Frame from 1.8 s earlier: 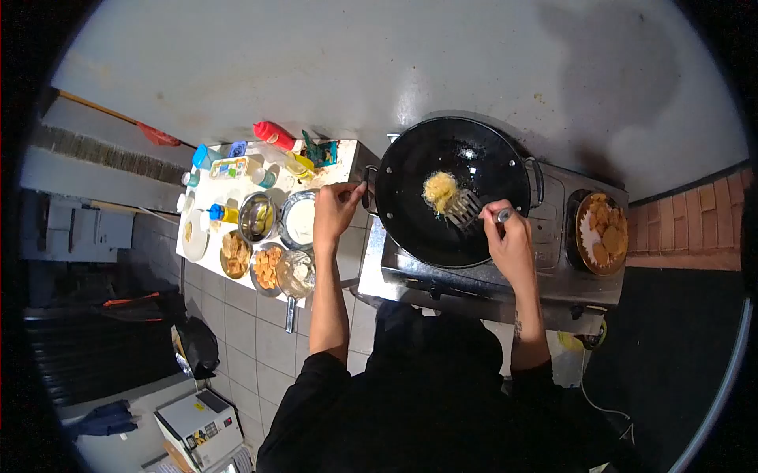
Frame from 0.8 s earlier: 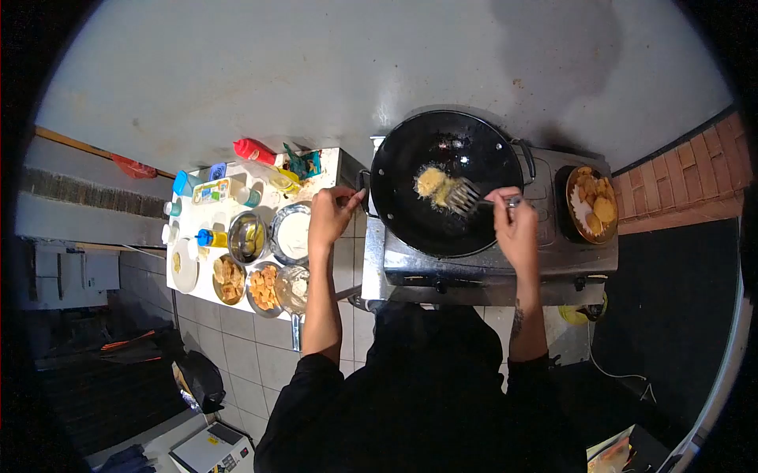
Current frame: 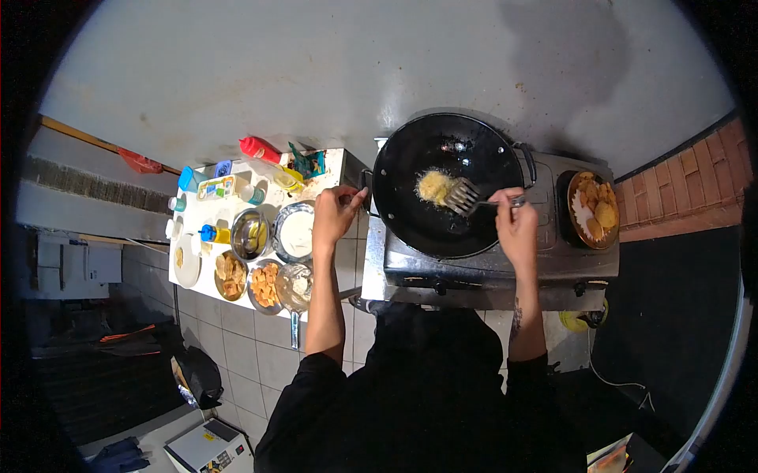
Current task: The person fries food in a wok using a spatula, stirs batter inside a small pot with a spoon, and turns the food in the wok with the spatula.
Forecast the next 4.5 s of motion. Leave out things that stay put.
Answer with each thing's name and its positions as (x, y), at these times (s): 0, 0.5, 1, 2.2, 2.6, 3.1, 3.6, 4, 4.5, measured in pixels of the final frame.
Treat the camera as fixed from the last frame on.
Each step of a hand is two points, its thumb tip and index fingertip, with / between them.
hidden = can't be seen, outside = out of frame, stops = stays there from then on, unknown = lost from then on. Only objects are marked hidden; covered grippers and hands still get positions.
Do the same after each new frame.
golden battered fritter: (445, 193) (445, 195) (453, 196) (450, 202) (455, 199) (457, 205) (446, 205) (450, 196) (453, 204)
right hand: (501, 202)/(498, 204) (500, 196)/(497, 198) (504, 194)/(503, 197) (501, 193)/(501, 198) (504, 188)/(503, 193) (504, 185)/(504, 192) (499, 190)/(500, 196) (497, 184)/(497, 191) (505, 187)/(503, 192)

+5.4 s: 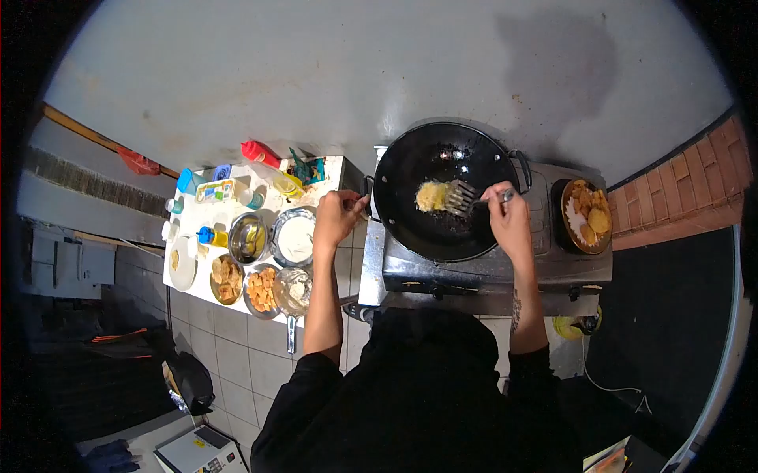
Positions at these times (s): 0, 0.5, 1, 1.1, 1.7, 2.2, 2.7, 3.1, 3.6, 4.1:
slotted metal spatula: (474, 200) (491, 194) (480, 213) (482, 221) (497, 238) (504, 226) (499, 233) (500, 228) stops
golden battered fritter: (442, 197) (460, 193) (458, 203) (457, 211) (461, 222) (468, 202) (467, 207) (468, 206) (474, 190) (472, 195)
right hand: (492, 192)/(490, 197) (512, 199)/(508, 195) (496, 249)/(488, 245) (498, 258)/(491, 253) (524, 278)/(522, 279) (527, 265)/(526, 270) (522, 269)/(514, 265) (523, 254)/(520, 241) (526, 255)/(525, 236) (527, 255)/(527, 237)

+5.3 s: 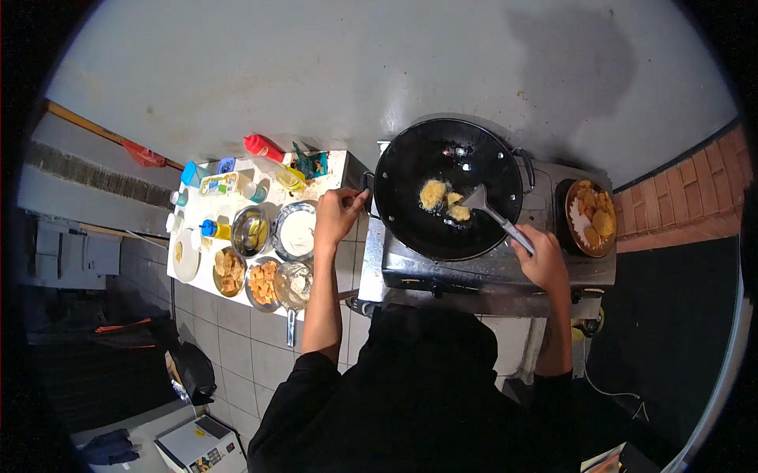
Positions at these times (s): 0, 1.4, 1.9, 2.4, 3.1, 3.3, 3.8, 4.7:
slotted metal spatula: (493, 214) (495, 192) (471, 177) (459, 184) (461, 212) (461, 223) (466, 216) (468, 214)
golden battered fritter: (432, 194) (432, 194) (432, 194) (432, 194) (425, 217) (423, 202) (430, 198) (429, 203)
golden battered fritter: (457, 208) (449, 190) (445, 192) (446, 196) (438, 201) (440, 199) stops
right hand: (514, 243)/(514, 229) (522, 234)/(529, 233) (495, 204)/(497, 193) (471, 192)/(473, 186) (487, 228)/(485, 221) (488, 238)/(485, 230) (492, 215)/(485, 219) (509, 200)/(503, 224)

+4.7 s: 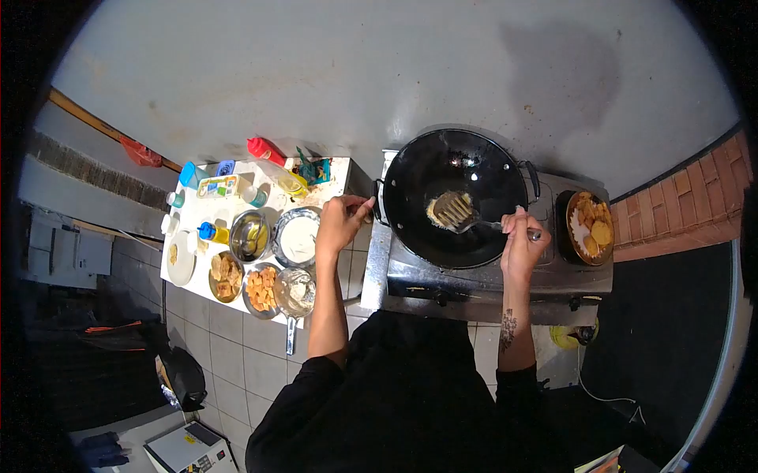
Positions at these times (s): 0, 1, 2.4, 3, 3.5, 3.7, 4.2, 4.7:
right hand: (519, 209)/(513, 233) (511, 204)/(506, 234) (510, 207)/(502, 235) (506, 207)/(500, 234) (497, 203)/(494, 228) (505, 204)/(504, 229) (503, 210)/(501, 235) (504, 204)/(501, 228)

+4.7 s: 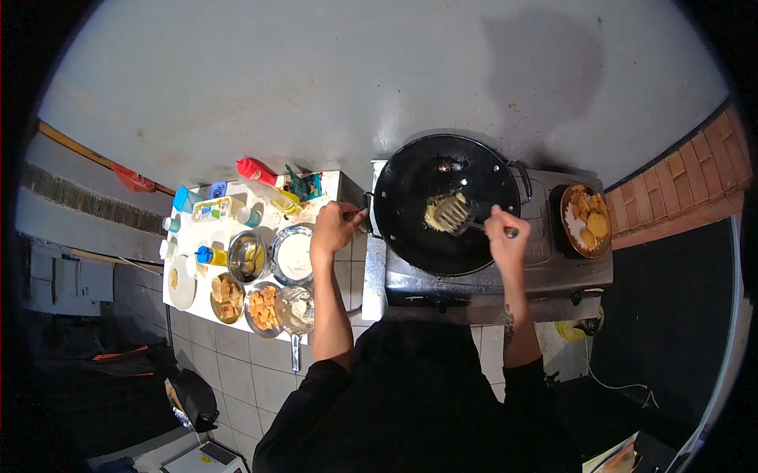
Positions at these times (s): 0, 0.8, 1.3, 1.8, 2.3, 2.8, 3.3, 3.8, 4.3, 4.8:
slotted metal spatula: (471, 222) (465, 225) (479, 230) (469, 223) (476, 229) (479, 220) (481, 214) (502, 223) (492, 225) (482, 213)
right hand: (494, 208)/(494, 232) (481, 215)/(484, 238) (502, 208)/(502, 234) (486, 204)/(489, 231) (501, 202)/(503, 233) (501, 222)/(507, 235) (498, 245)/(504, 245) (521, 242)/(526, 244) (487, 226)/(500, 233) (488, 206)/(496, 212)

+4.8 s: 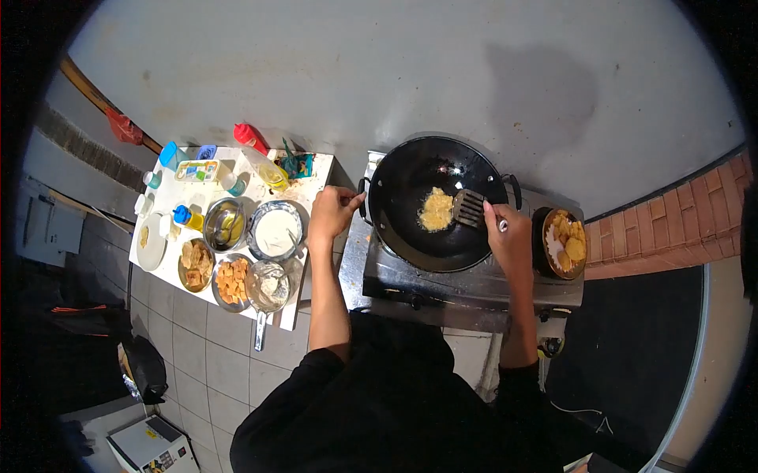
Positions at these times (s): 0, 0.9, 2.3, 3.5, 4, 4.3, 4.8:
slotted metal spatula: (478, 214) (462, 214) (473, 219) (466, 220) (471, 204) (479, 217) (488, 220)
golden battered fritter: (434, 218) (421, 230) (431, 221) (430, 219) (429, 216) (425, 224) (432, 223)
golden battered fritter: (439, 201) (412, 213) (418, 206) (424, 202) (422, 203) (430, 212) (438, 211)
right hand: (485, 208)/(491, 216) (488, 209)/(479, 219) (488, 206)/(489, 217) (500, 225)/(492, 231) (489, 221)/(482, 220) (501, 235)/(494, 233) (508, 236)/(503, 236)

